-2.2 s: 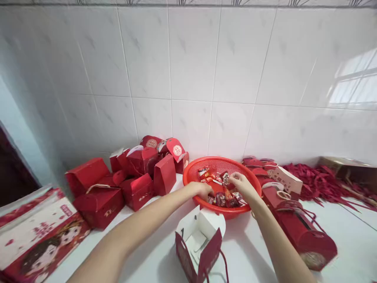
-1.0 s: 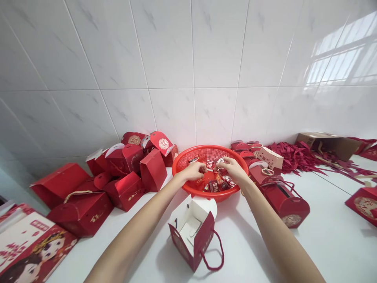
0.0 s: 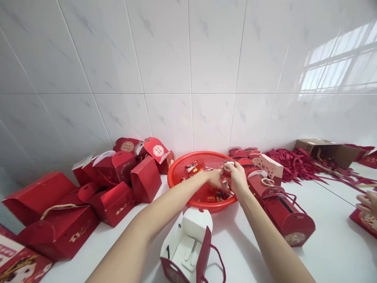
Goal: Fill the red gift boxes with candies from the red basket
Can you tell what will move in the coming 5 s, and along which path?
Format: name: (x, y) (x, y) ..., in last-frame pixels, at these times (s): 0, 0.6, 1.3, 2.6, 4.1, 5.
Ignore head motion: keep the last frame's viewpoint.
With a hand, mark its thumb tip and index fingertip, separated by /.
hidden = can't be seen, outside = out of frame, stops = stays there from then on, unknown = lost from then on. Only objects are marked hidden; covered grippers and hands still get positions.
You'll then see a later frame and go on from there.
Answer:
handful of wrapped candies: (227, 169) (226, 170) (223, 173) (225, 170) (216, 171) (214, 171)
right hand: (224, 164)/(227, 164) (223, 168)/(225, 166) (220, 165)/(221, 166) (221, 164)/(224, 166) (217, 166)/(216, 165) (217, 167)/(215, 162)

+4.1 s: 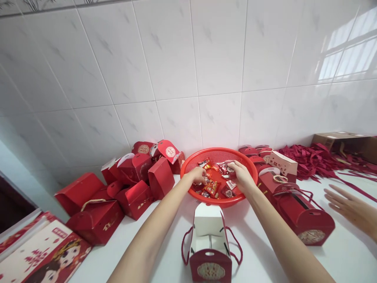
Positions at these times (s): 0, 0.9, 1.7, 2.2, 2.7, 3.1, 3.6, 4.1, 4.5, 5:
red gift box with cord handles: (210, 246) (210, 246) (210, 246) (210, 246) (210, 246) (210, 246) (210, 246) (210, 246) (200, 252) (201, 250)
handful of wrapped candies: (226, 168) (224, 168) (226, 168) (226, 168) (227, 166) (227, 161) (224, 164) (203, 189) (198, 248) (198, 248)
left hand: (205, 186)/(207, 179) (210, 191)/(213, 181) (202, 184)/(205, 175) (203, 183)/(203, 182) (208, 169)/(208, 166) (205, 167)/(203, 167) (214, 189)/(215, 187) (195, 223)/(201, 217) (184, 223)/(195, 218) (185, 222)/(197, 216)
right hand: (227, 164)/(226, 163) (227, 164)/(225, 160) (229, 163)/(227, 160) (228, 163)/(226, 159) (229, 160)/(227, 157) (229, 154)/(226, 151) (227, 157)/(220, 148) (205, 184)/(194, 179) (202, 211)/(198, 223) (194, 207)/(188, 206)

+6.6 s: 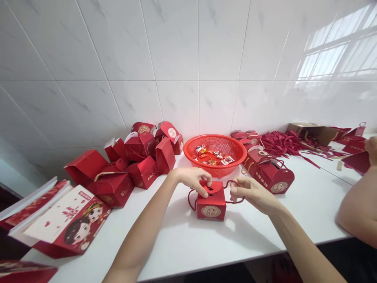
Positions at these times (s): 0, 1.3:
red gift box with cord handles: (211, 201) (278, 137)
left hand: (208, 201)/(207, 190) (216, 158)/(217, 152)
right hand: (231, 189)/(235, 192) (284, 111)/(283, 108)

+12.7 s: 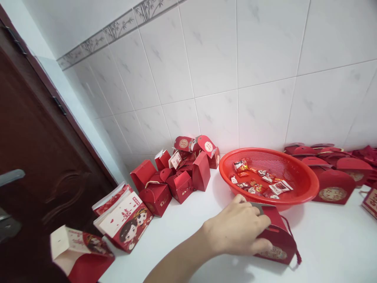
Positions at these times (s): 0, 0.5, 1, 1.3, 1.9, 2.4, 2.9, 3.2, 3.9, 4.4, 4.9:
red gift box with cord handles: (271, 234) (272, 233) (269, 231) (266, 230) (265, 231) (265, 237) (261, 240) (263, 243) (259, 239) stops
red plastic basket: (268, 178) (268, 178) (268, 178) (268, 178) (268, 178) (268, 178) (268, 178) (268, 178) (268, 178) (262, 172) (255, 162)
pile of wrapped candies: (260, 182) (260, 182) (260, 182) (260, 182) (260, 182) (260, 182) (260, 182) (260, 182) (260, 182) (261, 172) (255, 165)
left hand: (275, 250)/(261, 233) (276, 250)/(260, 234) (273, 241)/(264, 236) (268, 247)/(270, 244) (269, 275)/(281, 255) (272, 244)/(277, 249) (275, 266)/(271, 241) (274, 245)/(279, 234) (250, 202)/(250, 192) (248, 202)/(253, 199) (248, 190)/(256, 183)

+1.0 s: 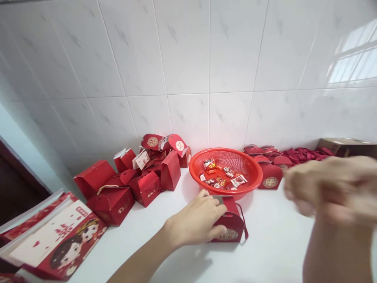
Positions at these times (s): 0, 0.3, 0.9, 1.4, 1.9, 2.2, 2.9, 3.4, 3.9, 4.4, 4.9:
red gift box with cord handles: (227, 219) (225, 219) (224, 220) (223, 225) (220, 228) (221, 231) (219, 227) stops
red plastic basket: (226, 172) (226, 172) (226, 172) (226, 172) (226, 172) (226, 172) (226, 172) (223, 168) (219, 160) stops
pile of wrapped candies: (222, 177) (222, 177) (222, 177) (222, 177) (222, 177) (222, 177) (222, 177) (222, 168) (219, 163) (219, 166) (218, 171)
left hand: (228, 226)/(222, 224) (224, 232)/(225, 230) (223, 256)/(233, 237) (226, 228)/(230, 232) (227, 247)/(226, 227) (227, 229)/(232, 219) (214, 197)/(215, 188) (213, 197)/(217, 194) (214, 186)/(220, 179) (217, 186)/(222, 179) (219, 173)/(221, 164)
right hand: (294, 188)/(288, 190) (224, 195)/(219, 204) (244, 222)/(238, 212) (245, 231)/(237, 214) (226, 178)/(227, 178) (225, 192)/(211, 184) (229, 193)/(224, 186) (228, 194)/(221, 179) (227, 179)/(223, 167) (226, 180)/(224, 172) (233, 174)/(232, 163)

